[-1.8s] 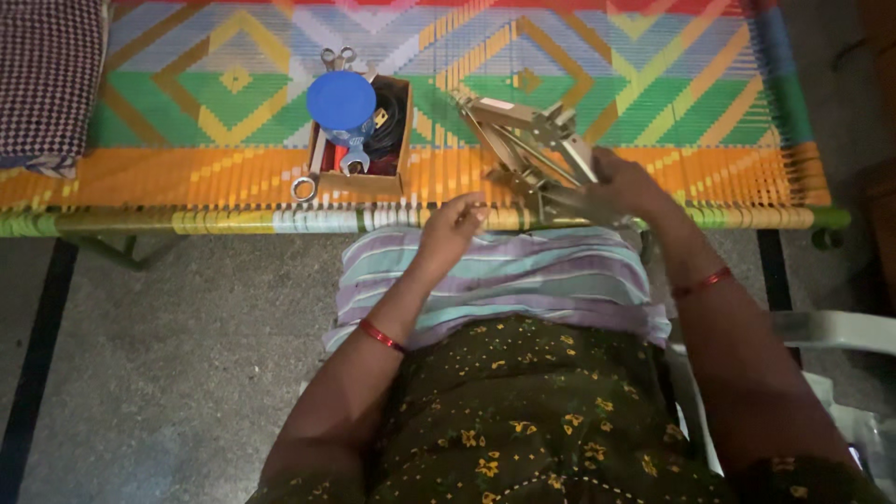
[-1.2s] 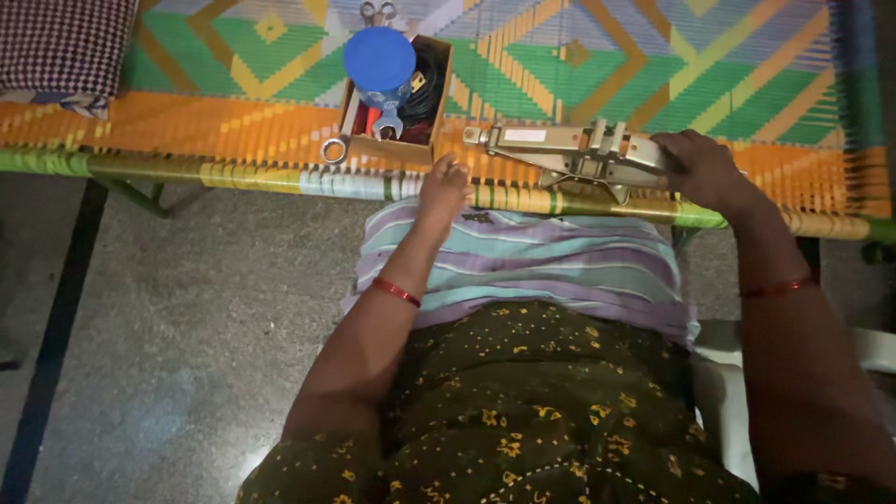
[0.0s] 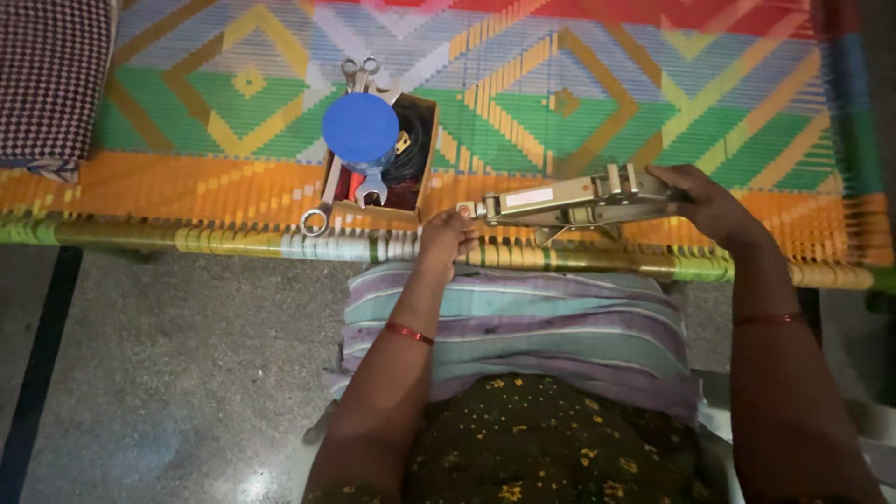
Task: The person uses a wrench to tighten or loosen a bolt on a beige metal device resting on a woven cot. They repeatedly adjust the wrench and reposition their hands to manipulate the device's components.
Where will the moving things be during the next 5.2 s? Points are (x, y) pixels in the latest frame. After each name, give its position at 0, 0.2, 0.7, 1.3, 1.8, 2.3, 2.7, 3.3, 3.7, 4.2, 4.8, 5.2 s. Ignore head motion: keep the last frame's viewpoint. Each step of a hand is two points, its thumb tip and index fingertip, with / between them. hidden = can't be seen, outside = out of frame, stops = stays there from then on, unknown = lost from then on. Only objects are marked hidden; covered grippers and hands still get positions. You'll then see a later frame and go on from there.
flat silver multi-hole wrench: hidden hidden hidden (706, 237) (698, 244) (690, 240) (688, 237) (698, 246) (728, 174) (527, 206) (519, 214) (512, 218)
left hand: (465, 211)/(466, 215) (466, 208)/(470, 214) (463, 207)/(466, 204) (464, 210)/(460, 189) (471, 203)/(462, 190) (470, 208)/(471, 207) (469, 216)/(461, 193) (472, 214)/(460, 190) (467, 200)/(472, 214) (469, 200)/(476, 214) (472, 201)/(479, 206) (473, 199)/(480, 208)
right hand: (666, 209)/(652, 172) (665, 199)/(656, 168) (691, 178)/(684, 157) (714, 185)/(707, 192) (702, 185)/(703, 193) (711, 190)/(702, 191) (711, 188)/(699, 187) (719, 193)/(718, 198) (743, 162)/(749, 149) (536, 208)/(548, 197) (538, 214)/(550, 205) (528, 222)/(537, 215)

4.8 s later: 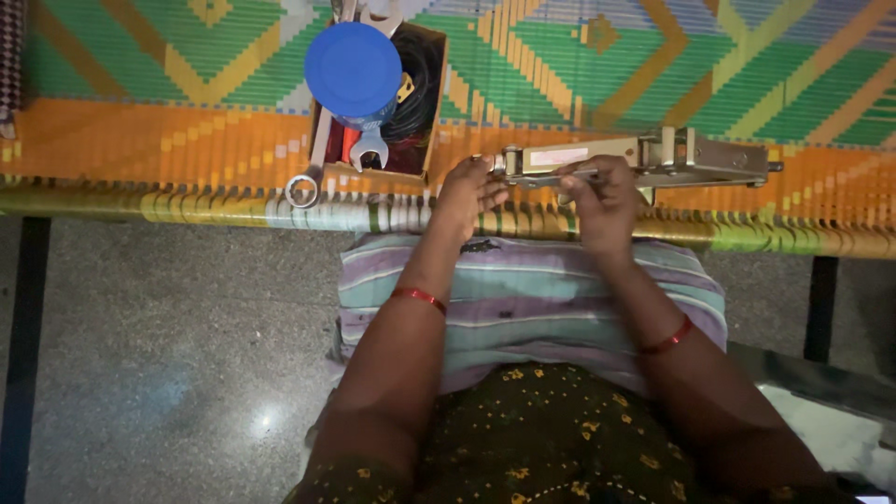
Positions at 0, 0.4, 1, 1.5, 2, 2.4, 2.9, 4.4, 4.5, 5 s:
beige metal scissor jack: (638, 160) (637, 153) (641, 153) (637, 152) (642, 148) (646, 157) (648, 155) (646, 156) (660, 154) (644, 151)
flat silver multi-hole wrench: (546, 176) (536, 180) (544, 178) (551, 180) (552, 170) (535, 123) (515, 132) (540, 125) (548, 118) (556, 175)
left hand: (486, 156)/(494, 161) (488, 154)/(495, 164) (489, 155)/(497, 165) (489, 154)/(496, 167) (468, 146)/(495, 167) (479, 150)/(491, 160) (484, 151)/(496, 156) (477, 152)/(500, 154) (468, 149)/(500, 155) (484, 148)/(498, 165)
right hand: (569, 177)/(584, 167) (555, 186)/(566, 177) (557, 177)/(574, 177) (558, 180)/(574, 185) (575, 166)/(589, 164) (541, 111)/(545, 100) (525, 115)/(520, 113) (550, 117)/(554, 113) (578, 114)/(579, 109) (576, 177)/(581, 171)

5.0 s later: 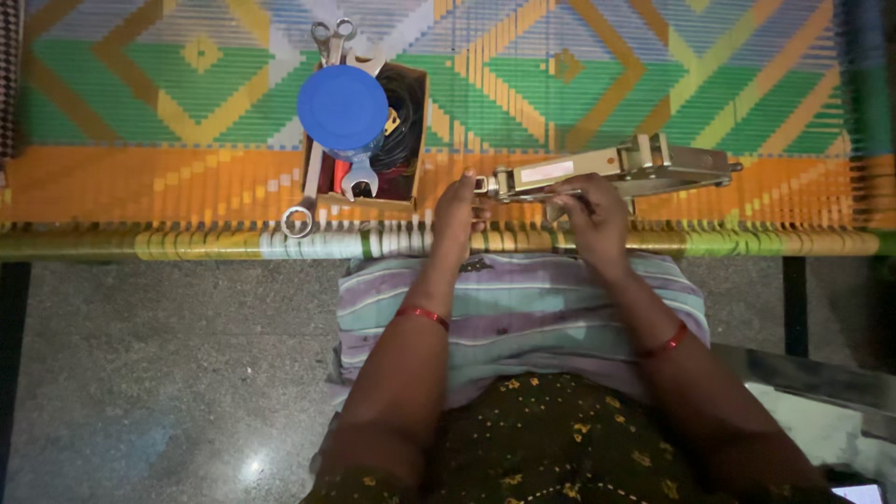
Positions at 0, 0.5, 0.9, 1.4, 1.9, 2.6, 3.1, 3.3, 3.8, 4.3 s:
left hand: (469, 172)/(484, 187) (472, 172)/(473, 198) (479, 175)/(475, 193) (500, 192)/(488, 169) (489, 208)/(489, 163) (492, 206)/(487, 161) (496, 208)/(490, 160) (501, 208)/(493, 160) (492, 206)/(491, 159) (478, 196)/(475, 169)

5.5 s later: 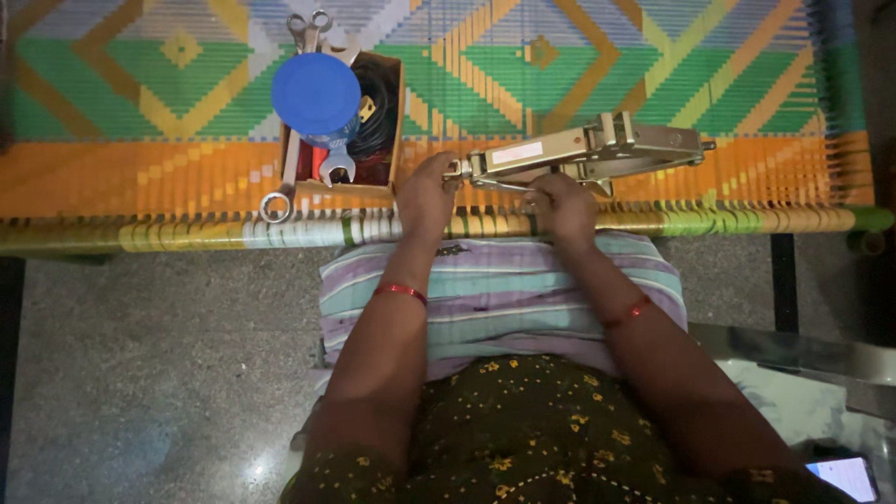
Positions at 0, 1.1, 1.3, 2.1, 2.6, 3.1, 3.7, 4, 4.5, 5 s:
flat silver multi-hole wrench: (512, 186) (510, 182) (509, 181) (508, 177) (507, 177) (502, 130) (475, 138) (470, 150) (470, 146) (476, 152)
right hand: (531, 194)/(533, 191) (537, 183)/(538, 186) (530, 180)/(535, 178) (531, 184)/(522, 169) (532, 180)/(524, 172) (531, 122)/(515, 110) (494, 131)/(477, 121) (474, 143)/(466, 136) (479, 136)/(462, 125) (485, 157)/(476, 138)

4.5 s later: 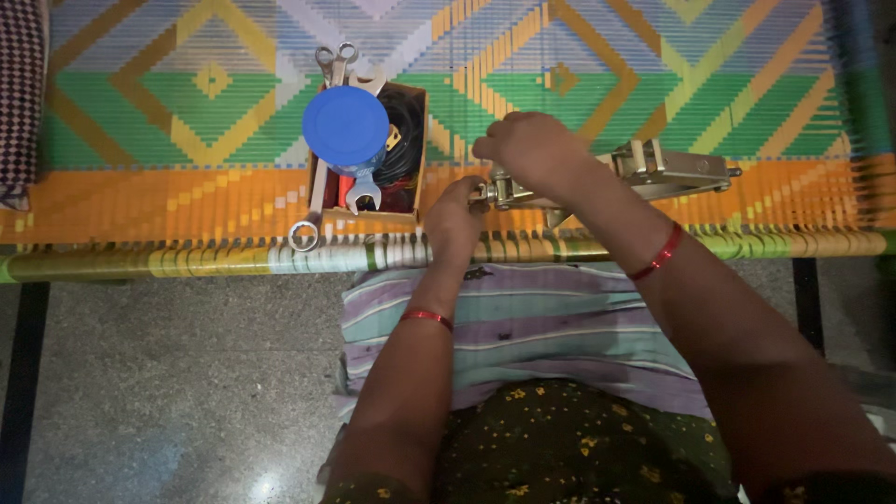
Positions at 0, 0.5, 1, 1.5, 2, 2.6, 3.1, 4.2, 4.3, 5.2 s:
flat silver multi-hole wrench: (497, 172) (503, 178) (535, 156) (617, 189) (549, 216) (536, 209) (536, 205) (518, 220) (520, 214) (530, 205)
left hand: (476, 204)/(478, 179) (484, 202)/(480, 179) (482, 201)/(473, 175) (472, 198)/(466, 171) (457, 198)/(461, 190) (468, 178)/(477, 198) (470, 180)/(477, 196) stops
right hand: (506, 163)/(489, 152) (512, 182)/(503, 164) (555, 155)/(551, 150) (639, 185)/(650, 168) (557, 223)/(561, 213) (553, 213)/(550, 206) (558, 208)/(558, 206) (541, 216)/(540, 215) (547, 218)/(547, 216) (556, 215)/(553, 199)

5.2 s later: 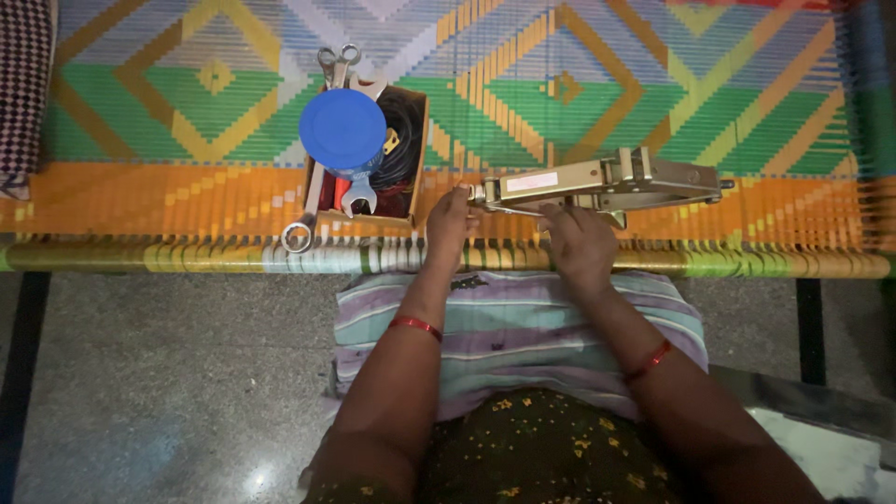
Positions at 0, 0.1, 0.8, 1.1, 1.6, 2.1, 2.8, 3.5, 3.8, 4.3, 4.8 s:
flat silver multi-hole wrench: (521, 211) (521, 211) (518, 214) (517, 215) (517, 215) (503, 171) (506, 173) (515, 170) (514, 169) (491, 158) (499, 171)
right hand: (547, 222)/(544, 207) (545, 220)/(543, 207) (539, 217)/(537, 210) (540, 222)/(537, 215) (539, 235)/(537, 216) (524, 162)/(517, 154) (526, 170)/(524, 164) (539, 165)/(536, 165) (542, 167)/(536, 164) (506, 147)/(498, 143) (517, 157)/(509, 152)

